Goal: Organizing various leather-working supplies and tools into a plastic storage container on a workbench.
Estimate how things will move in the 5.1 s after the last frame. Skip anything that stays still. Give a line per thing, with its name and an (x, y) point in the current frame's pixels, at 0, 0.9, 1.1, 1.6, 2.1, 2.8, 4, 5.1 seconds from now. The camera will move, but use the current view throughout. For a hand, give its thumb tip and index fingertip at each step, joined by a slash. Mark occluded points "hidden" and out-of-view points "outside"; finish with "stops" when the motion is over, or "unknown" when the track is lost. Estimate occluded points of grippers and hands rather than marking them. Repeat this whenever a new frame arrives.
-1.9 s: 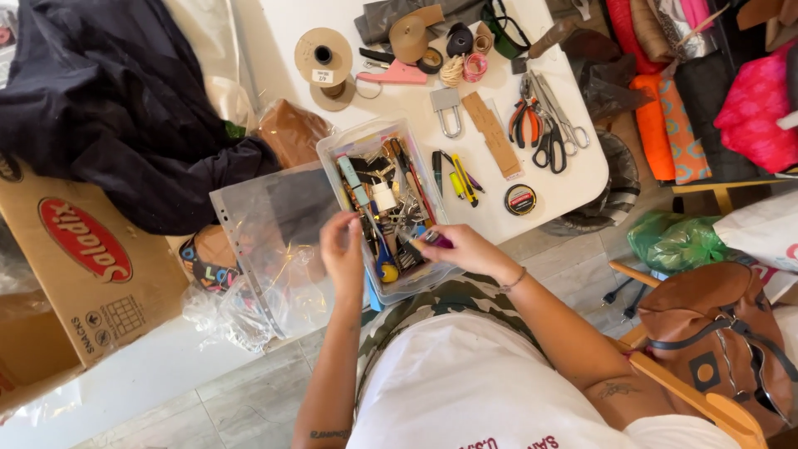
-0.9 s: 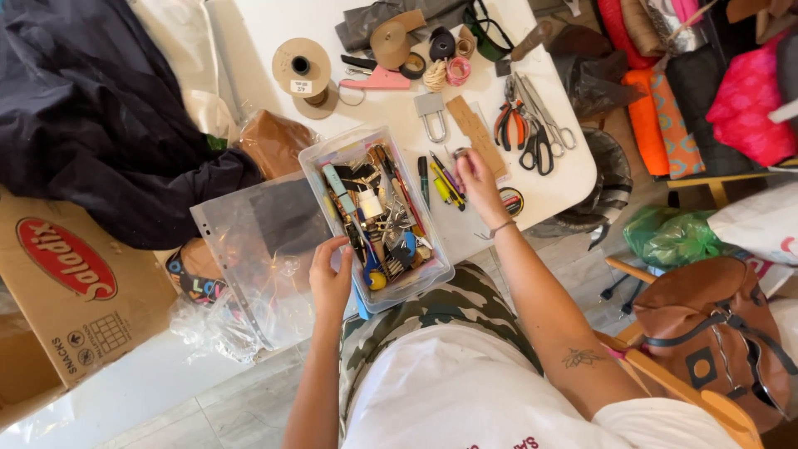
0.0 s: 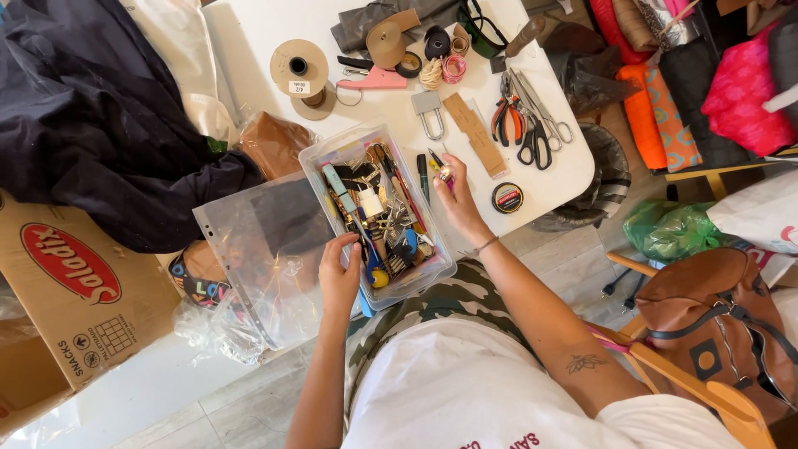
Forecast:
purple lighter: (446, 176) (455, 187) (479, 180) (545, 214) (605, 218) hidden hidden hidden
black clipper comb attachment: (399, 261) (399, 261) (399, 261) (399, 261) hidden hidden (419, 226) (451, 193)
left hand: (355, 244)/(357, 236) (359, 243)/(360, 235) (359, 243)/(361, 235) (386, 236)/(391, 228) (588, 222)/(594, 217) (623, 183)/(635, 177) (389, 241)/(380, 232) (383, 232)/(375, 235)
right hand: (438, 179)/(441, 157) (454, 175)/(450, 173) (495, 165)/(470, 172) (544, 205)/(545, 204) (605, 216)/(604, 213) (615, 199)/(603, 202) (417, 239)/(422, 215) (444, 204)/(441, 186)

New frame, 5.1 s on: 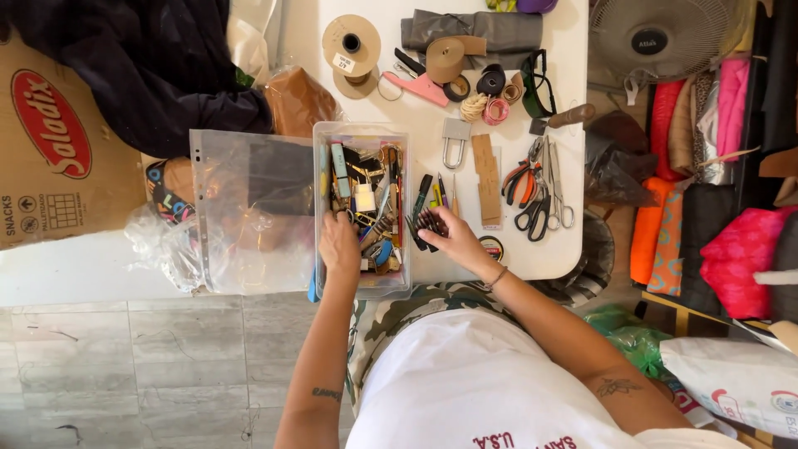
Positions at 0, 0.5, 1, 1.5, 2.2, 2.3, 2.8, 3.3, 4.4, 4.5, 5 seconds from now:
black clipper comb attachment: (429, 226) (424, 126) (374, 110) stops
small clear packet with white label: hidden hidden hidden hidden (331, 102) (318, 76) (307, 60) stops
light blue highlighter: (340, 170) (340, 170) (340, 170) (340, 170) (340, 170) (340, 170) (354, 177) (408, 224) (546, 233) (552, 251) (545, 283)
wooden-handled brush: hidden hidden hidden (352, 236) (367, 238) (362, 237) (363, 239) (371, 234) (396, 236) stops
left hand: (355, 229)/(347, 228) (353, 241)/(346, 229) (355, 259)/(355, 237) (366, 271)/(364, 248) (363, 277)/(363, 253) (360, 276)/(360, 251) (350, 270)/(357, 242) (367, 251)/(357, 243) (495, 267)/(506, 209) (494, 259)/(508, 203) (486, 253)/(515, 223)
right hand: (417, 233)/(423, 215) (418, 127)/(432, 119) (408, 107)/(409, 100) (339, 201)/(331, 190) (333, 117)/(332, 105) (323, 100)/(324, 81) (362, 191)/(357, 177) (407, 222)/(407, 212) (518, 233)/(527, 222) (522, 257)/(534, 236) (508, 276)/(519, 264)

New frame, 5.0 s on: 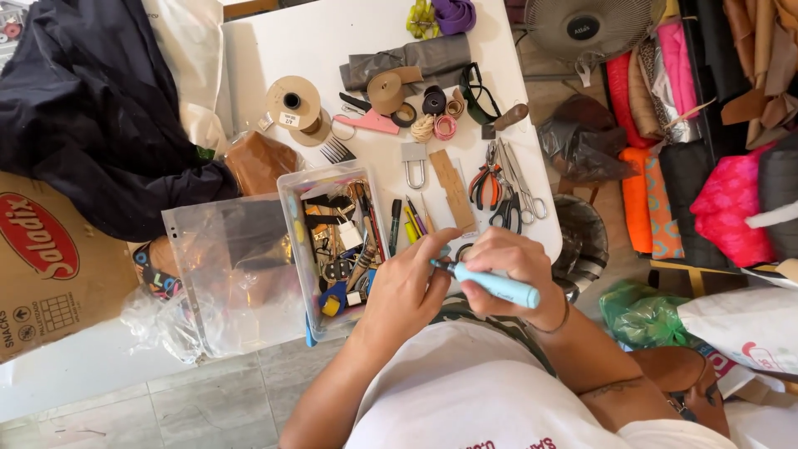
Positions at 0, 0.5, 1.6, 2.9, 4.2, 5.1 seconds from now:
light blue highlighter: (491, 283) (526, 255) (424, 217) stops
wooden-handled brush: (360, 266) (360, 266) (361, 261) (430, 197) (433, 221) (433, 221)
blue and yellow rotary cutter: (333, 298) (333, 298) hidden hidden (343, 281) (346, 295)
left hand: (442, 265)/(461, 232) (441, 271)/(458, 228) (373, 283)/(358, 269) (364, 303)/(349, 294) (337, 276)/(343, 268) (345, 280)/(357, 283)
right hand: (458, 284)/(464, 271) (489, 258)/(499, 239) (422, 228)/(417, 215) (425, 216)/(442, 209) (344, 266)/(346, 247) (344, 281)/(348, 282)

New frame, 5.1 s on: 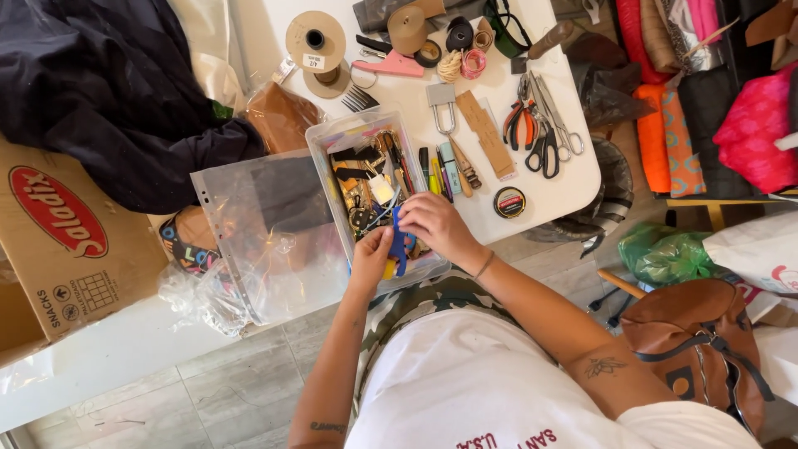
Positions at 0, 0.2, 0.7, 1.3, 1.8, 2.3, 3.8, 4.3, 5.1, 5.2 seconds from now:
blue and yellow rotary cutter: (397, 242) (412, 234) (370, 224) (578, 204) (588, 191) (571, 192) (431, 157) stops
thin light blue strip: (385, 210) (385, 210) (385, 210) (385, 210) (385, 210) (385, 210) hidden (390, 241) (397, 206) (395, 208)
left hand: (394, 226)/(406, 230) (403, 231)/(408, 227) (371, 229)/(368, 223) (585, 204)/(581, 198) (593, 194)/(585, 189) (575, 193)/(568, 189) (389, 220)/(382, 214) (376, 251)/(380, 247) (394, 219)/(394, 214) (390, 218)/(390, 213)
right hand: (397, 226)/(400, 226) (417, 210)/(423, 211) (518, 165)/(524, 154) (650, 196)/(651, 188) (642, 194)/(649, 190) (650, 180)/(647, 177) (458, 218)/(452, 211) (405, 229)/(395, 226) (396, 202)/(394, 198) (398, 201)/(398, 195)

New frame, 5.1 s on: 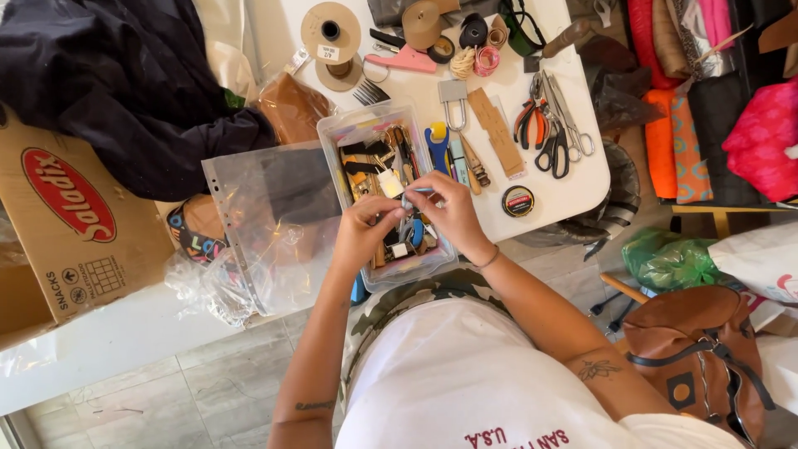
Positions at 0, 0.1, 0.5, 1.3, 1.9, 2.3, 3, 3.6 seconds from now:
thin light blue strip: (409, 200) (406, 201) (398, 213) (410, 213) (421, 206) (457, 184) (644, 197) hidden
left hand: (405, 212)/(406, 207) (401, 211)/(401, 207) (401, 220)/(403, 215) (406, 218)/(414, 214) (385, 213)/(384, 205) (357, 215)/(355, 207) (555, 184)/(559, 179) (639, 224)/(633, 220)
right hand: (407, 195)/(405, 191) (409, 194)/(409, 188) (404, 222)/(397, 216) (414, 219)/(415, 212) (421, 212)/(425, 201) (456, 191)/(466, 180) (627, 205)/(633, 202) (625, 209)/(629, 199)

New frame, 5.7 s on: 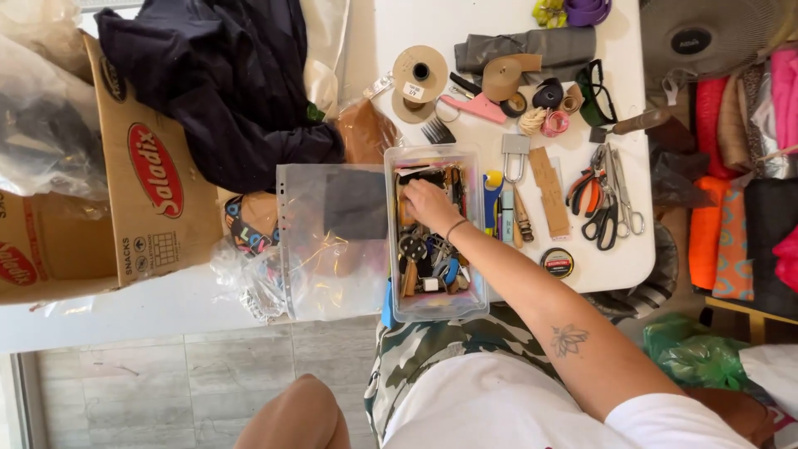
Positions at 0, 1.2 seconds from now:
left hand: outside (425, 263)/(431, 260)
right hand: (405, 207)/(404, 197) (520, 205)/(535, 188)

